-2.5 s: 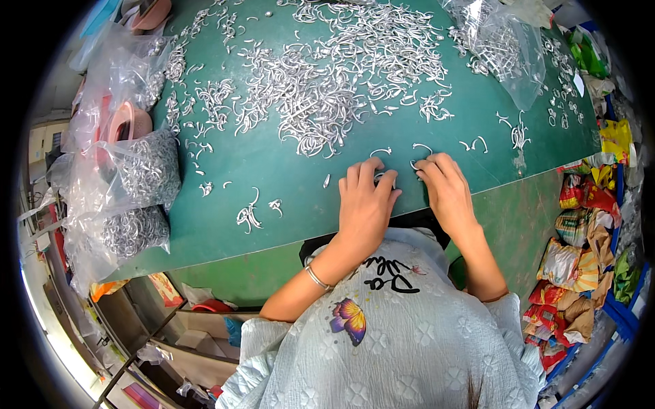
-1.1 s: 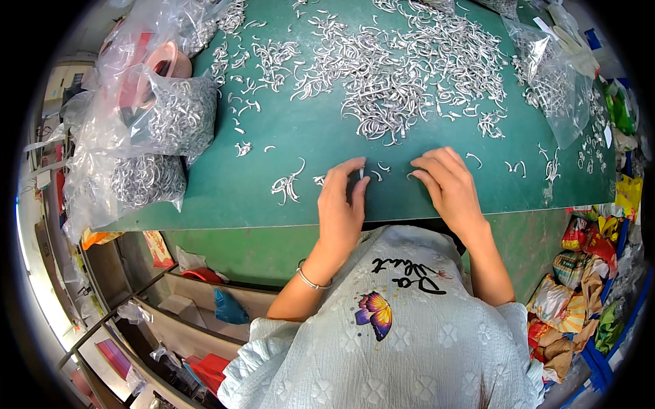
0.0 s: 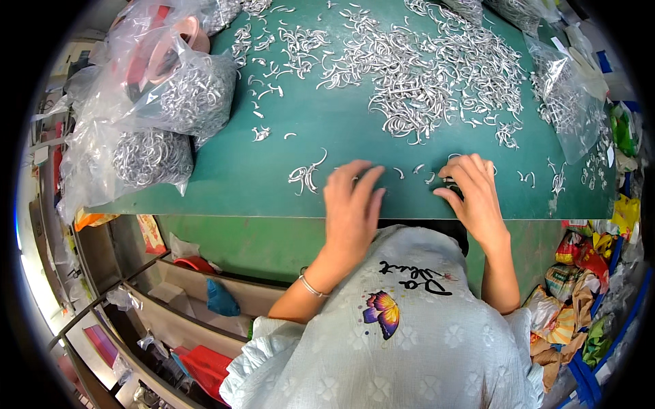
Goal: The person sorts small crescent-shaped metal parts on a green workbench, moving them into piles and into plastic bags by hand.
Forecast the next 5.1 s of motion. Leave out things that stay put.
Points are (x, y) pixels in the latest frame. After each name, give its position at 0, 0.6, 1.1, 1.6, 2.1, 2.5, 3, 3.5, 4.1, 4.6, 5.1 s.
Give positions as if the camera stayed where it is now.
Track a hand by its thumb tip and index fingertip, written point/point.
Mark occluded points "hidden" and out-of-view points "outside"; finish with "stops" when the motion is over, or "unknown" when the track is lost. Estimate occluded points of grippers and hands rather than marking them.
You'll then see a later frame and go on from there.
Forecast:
small bunch of long curved metal parts: (305, 176) (305, 176) (305, 176) (305, 176) (305, 176) (305, 176) (305, 176) (305, 176) (305, 176) (305, 176) (282, 175)
left hand: (380, 190)/(380, 167) (347, 177)/(346, 167) (366, 186)/(369, 170) (359, 188)/(355, 164) (352, 189)/(351, 161) (355, 193)/(343, 157) (365, 184)/(367, 175) (346, 185)/(338, 158) (349, 199)/(331, 168) (352, 198)/(336, 166) (323, 182)/(329, 158)
right hand: (439, 189)/(440, 173) (399, 178)/(403, 170) (447, 190)/(454, 174) (436, 186)/(438, 178) (440, 190)/(444, 172) (385, 203)/(384, 188) (447, 195)/(457, 179) (455, 191)/(457, 186) (376, 192)/(377, 183) (394, 170)/(393, 148) (375, 201)/(369, 171)

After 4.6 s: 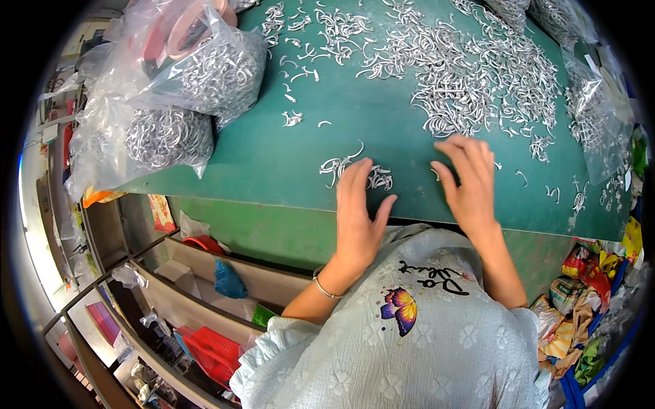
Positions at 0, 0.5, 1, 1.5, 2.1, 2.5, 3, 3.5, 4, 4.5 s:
small bunch of long curved metal parts: (335, 168) (311, 164) (289, 161) (280, 161) (269, 163) stops
small heap of short curved metal parts: (380, 178) (383, 178) (383, 178) (383, 178) (383, 178) (383, 178) (391, 178) (350, 169) (345, 161) (345, 161)
tiny clump of metal parts: (293, 119) (293, 119) (293, 119) (293, 119) (314, 140) hidden hidden hidden hidden hidden
left hand: (383, 194)/(371, 160) (354, 175)/(364, 151) (293, 159)/(292, 147) (298, 136)/(286, 114) (322, 149)/(315, 126) (340, 162)/(339, 138) (397, 187)/(393, 163) (353, 164)/(358, 151) (435, 183)/(457, 161) (446, 184)/(479, 169)
right hand: (428, 170)/(431, 148) (406, 200)/(405, 169) (365, 159)/(358, 135) (332, 129)/(323, 111) (346, 115)/(340, 107) (336, 123)/(333, 113) (441, 144)/(443, 140) (553, 210)/(555, 209) (556, 202)/(563, 198) (543, 198)/(547, 198)

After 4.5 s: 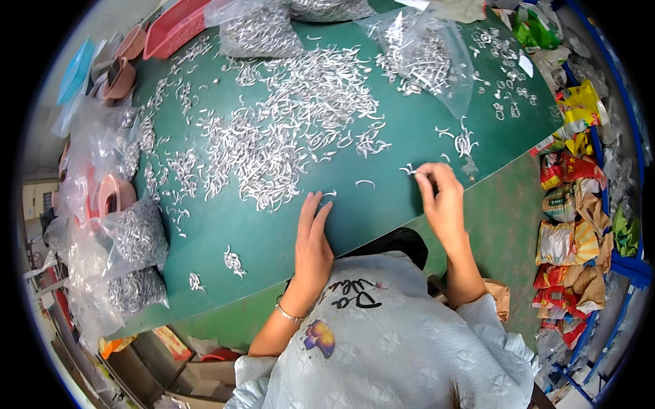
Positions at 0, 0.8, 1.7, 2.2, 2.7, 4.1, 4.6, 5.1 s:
pair of crescent metal parts: (408, 170) (365, 187) (324, 218) hidden hidden hidden hidden hidden
large pile of crescent metal parts: (264, 158) (264, 158) (264, 158) (264, 158) (264, 158) (288, 147) (292, 146) (293, 146)
left hand: (315, 231)/(329, 203) (308, 231)/(311, 209) (312, 228)/(309, 218) (253, 244)/(249, 233) (243, 260)/(238, 254) (295, 207)/(279, 178) (279, 178)/(259, 153) (307, 193)/(285, 156)
right hand: (419, 174)/(422, 171) (369, 188)/(373, 183) (340, 225)/(334, 211) (302, 248)/(294, 244) (301, 238)/(295, 235) (322, 169)/(324, 154) (348, 155)/(344, 150) (393, 91)/(392, 72)

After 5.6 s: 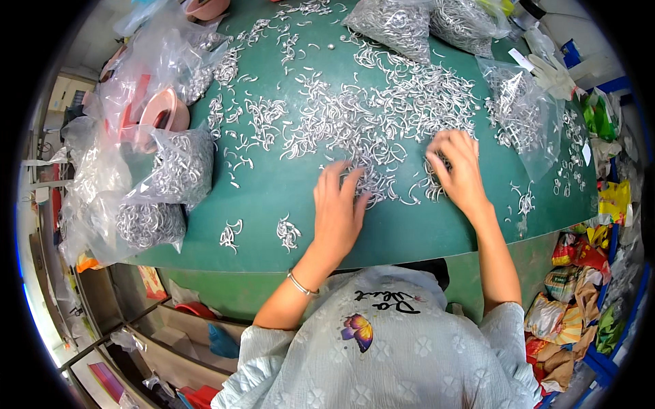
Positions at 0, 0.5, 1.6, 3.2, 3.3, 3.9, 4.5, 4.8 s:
loose scatter of crescent metal parts: (295, 18) (295, 18) (295, 18) (295, 18) (295, 18) (295, 18) (278, 31) (281, 36)
left hand: (364, 191)/(362, 170) (338, 133)/(339, 126) (328, 131)/(333, 126) (275, 76)/(283, 72) (271, 78)/(278, 73) (154, 68)/(159, 69) (249, 45)/(242, 43) (238, 51)/(229, 50)
right hand: (425, 157)/(427, 146) (415, 126)/(417, 119) (431, 106)/(429, 105) (308, 21)/(311, 8) (312, 17)/(317, 2) (309, 25)/(315, 18) (289, 15)/(293, 18) (275, 11)/(278, 12)

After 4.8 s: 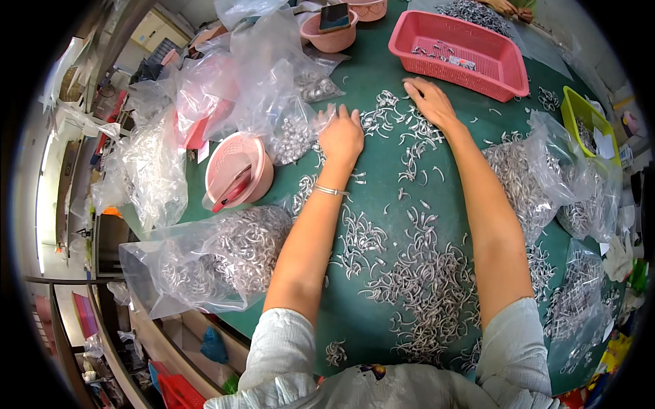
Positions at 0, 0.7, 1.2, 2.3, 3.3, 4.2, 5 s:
large pile of crescent metal parts: (430, 297) (430, 297) (430, 297) (434, 296) (425, 292) (428, 283) (434, 286)
loose scatter of crescent metal parts: (404, 123) (397, 214) (397, 214) hidden hidden hidden hidden
left hand: (350, 112)/(339, 105) (359, 137)/(344, 127) (374, 162)/(378, 144) (405, 336)/(424, 302) (395, 270)/(398, 258) (397, 293)/(417, 273) (401, 303)/(425, 301)
right hand: (407, 84)/(407, 83) (396, 92)/(397, 78) (382, 174)/(375, 167) (422, 347)/(439, 316) (487, 302)/(486, 288) (596, 319)/(599, 314) (420, 336)/(420, 322)

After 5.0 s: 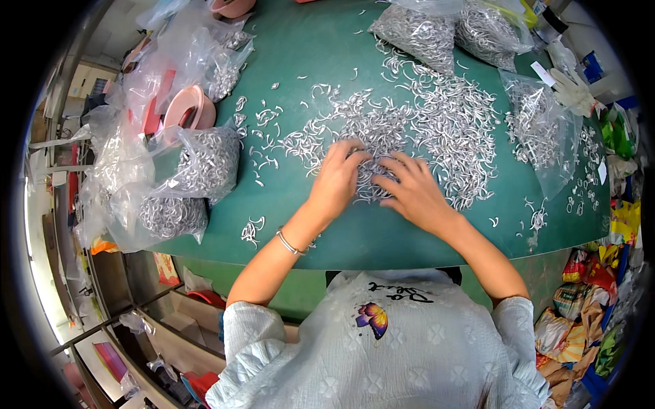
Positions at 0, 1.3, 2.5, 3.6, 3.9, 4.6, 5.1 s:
large pile of crescent metal parts: (370, 138) (354, 142) (365, 144) (377, 144) (369, 139) (379, 145) (377, 147)
left hand: (351, 169)/(369, 155) (381, 219)/(376, 208) (373, 188)/(368, 157) (358, 172)/(362, 157) (386, 174)/(388, 163) (365, 143)/(364, 135) (360, 139)/(365, 138)
right hand: (386, 199)/(376, 178) (423, 199)/(422, 188) (404, 181)/(399, 166) (430, 173)/(429, 160) (408, 127)/(404, 116) (414, 118)/(410, 113) (377, 102)/(372, 96)

